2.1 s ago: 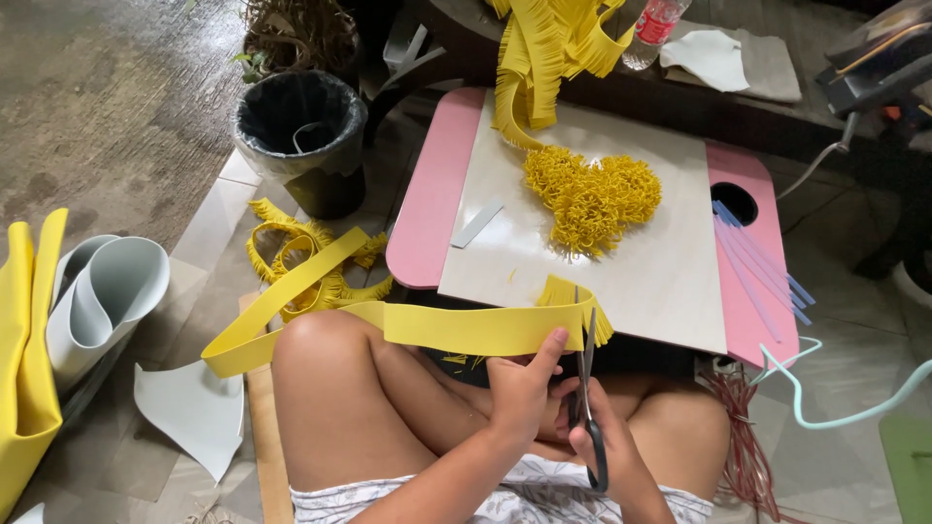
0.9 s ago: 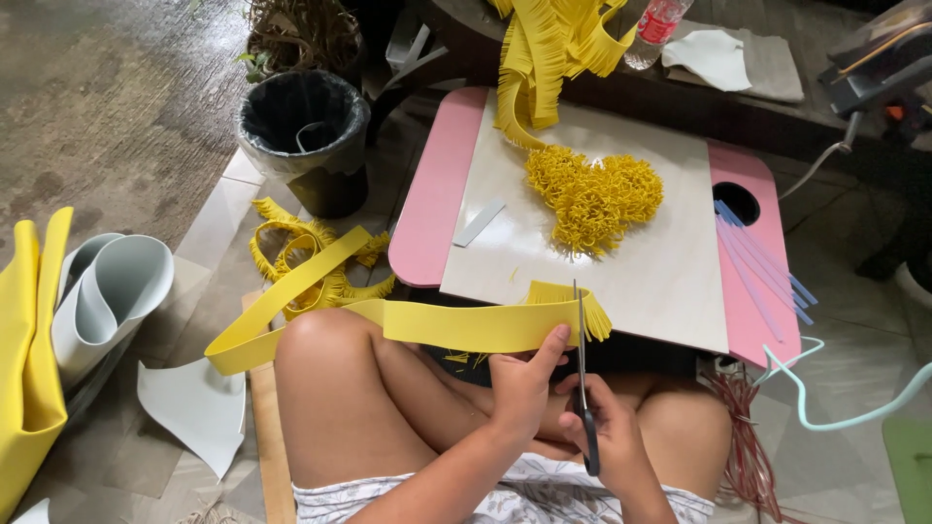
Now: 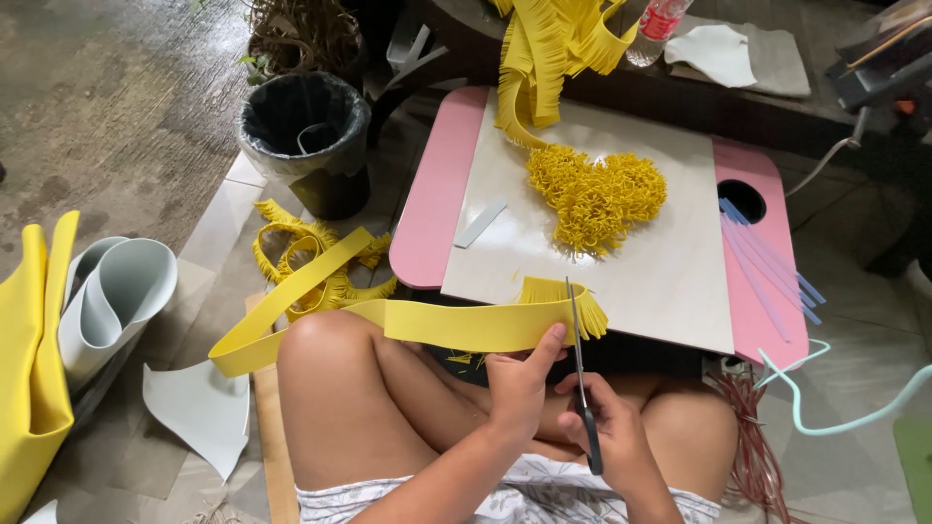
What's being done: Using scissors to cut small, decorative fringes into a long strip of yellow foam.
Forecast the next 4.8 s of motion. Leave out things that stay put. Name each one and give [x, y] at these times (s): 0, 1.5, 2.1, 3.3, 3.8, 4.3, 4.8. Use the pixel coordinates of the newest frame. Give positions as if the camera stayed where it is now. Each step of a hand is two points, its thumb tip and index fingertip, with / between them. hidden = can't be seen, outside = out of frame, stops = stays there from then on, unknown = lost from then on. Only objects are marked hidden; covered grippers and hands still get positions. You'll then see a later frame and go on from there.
right hand: [558, 415]/[560, 394] [567, 416]/[558, 392] [563, 424]/[556, 392] [561, 419]/[563, 396] [560, 417]/[563, 398] [562, 418]/[565, 401] [575, 429]/[565, 400]

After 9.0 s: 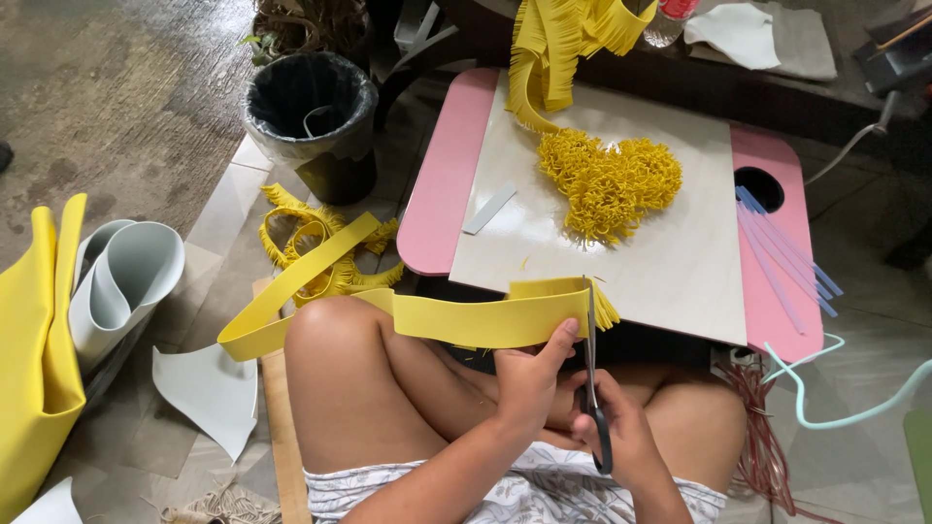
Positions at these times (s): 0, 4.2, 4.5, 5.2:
black-handled scissors: [591, 386] [575, 280] [612, 380] [674, 467]
long yellow foam strip: [417, 317] [319, 335] stops
right hand: [574, 417]/[568, 386] [543, 299]/[548, 252] [597, 423]/[610, 372] [684, 501]/[647, 461]

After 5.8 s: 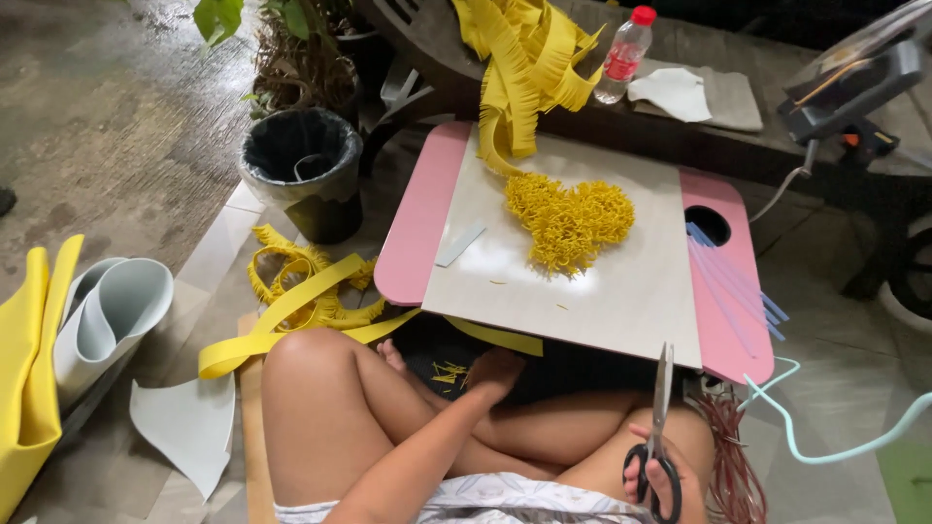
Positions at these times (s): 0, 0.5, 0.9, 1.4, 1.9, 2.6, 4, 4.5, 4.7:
black-handled scissors: [655, 435] [664, 448] [654, 440] [658, 442] [655, 439] [651, 440] hidden [633, 430] [602, 446]
long yellow foam strip: [291, 335] [291, 335] [291, 335] [291, 335] [291, 335] [291, 335] [386, 346] [172, 327] [186, 385]
left hand: [519, 364]/[511, 364] [495, 286]/[494, 277] [526, 294]/[520, 292] [560, 307]/[556, 307] [526, 378]/[519, 382] [488, 382]/[478, 372] [493, 457]/[507, 430] outside outside
right hand: [650, 458]/[635, 429] [689, 478]/[645, 451] [680, 471]/[635, 447] [683, 476]/[639, 451] [682, 471]/[638, 451] [674, 469]/[633, 445] unknown

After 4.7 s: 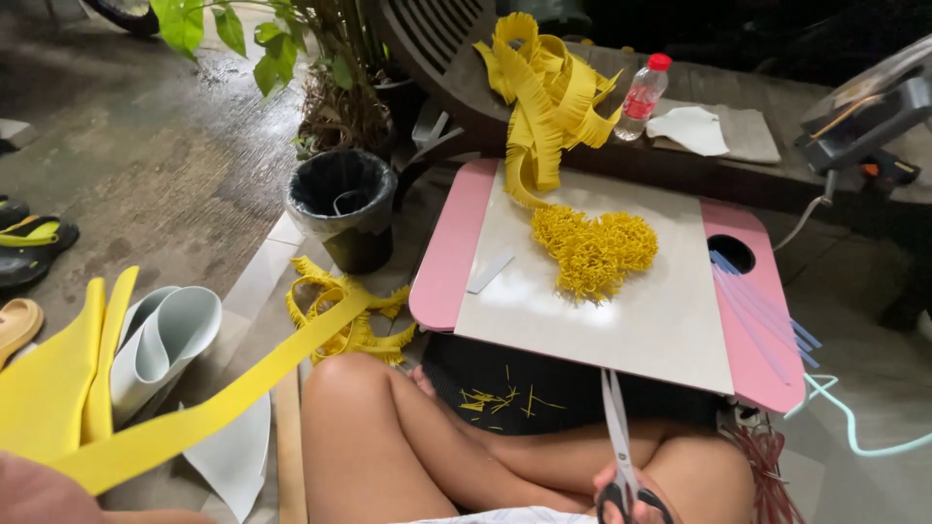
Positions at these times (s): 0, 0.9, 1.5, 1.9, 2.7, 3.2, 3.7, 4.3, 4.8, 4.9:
black-handled scissors: [625, 469] [598, 427] [582, 429] [575, 427] [581, 416] stops
long yellow foam strip: [218, 409] [394, 333] [374, 356] [359, 354] [375, 356] [386, 356] [380, 366] stops
left hand: outside [538, 307]/[539, 306] [541, 325]/[548, 325] [539, 337]/[546, 337] [554, 351]/[558, 354] [561, 353]/[565, 355] [555, 350]/[559, 351] [560, 355]/[564, 359] stops
right hand: [644, 506]/[601, 480] [570, 468]/[575, 424] [565, 458]/[562, 427] [563, 451]/[549, 414] [558, 439]/[557, 413] [566, 439]/[565, 416] [564, 448]/[559, 415] [562, 439]/[564, 422] stops

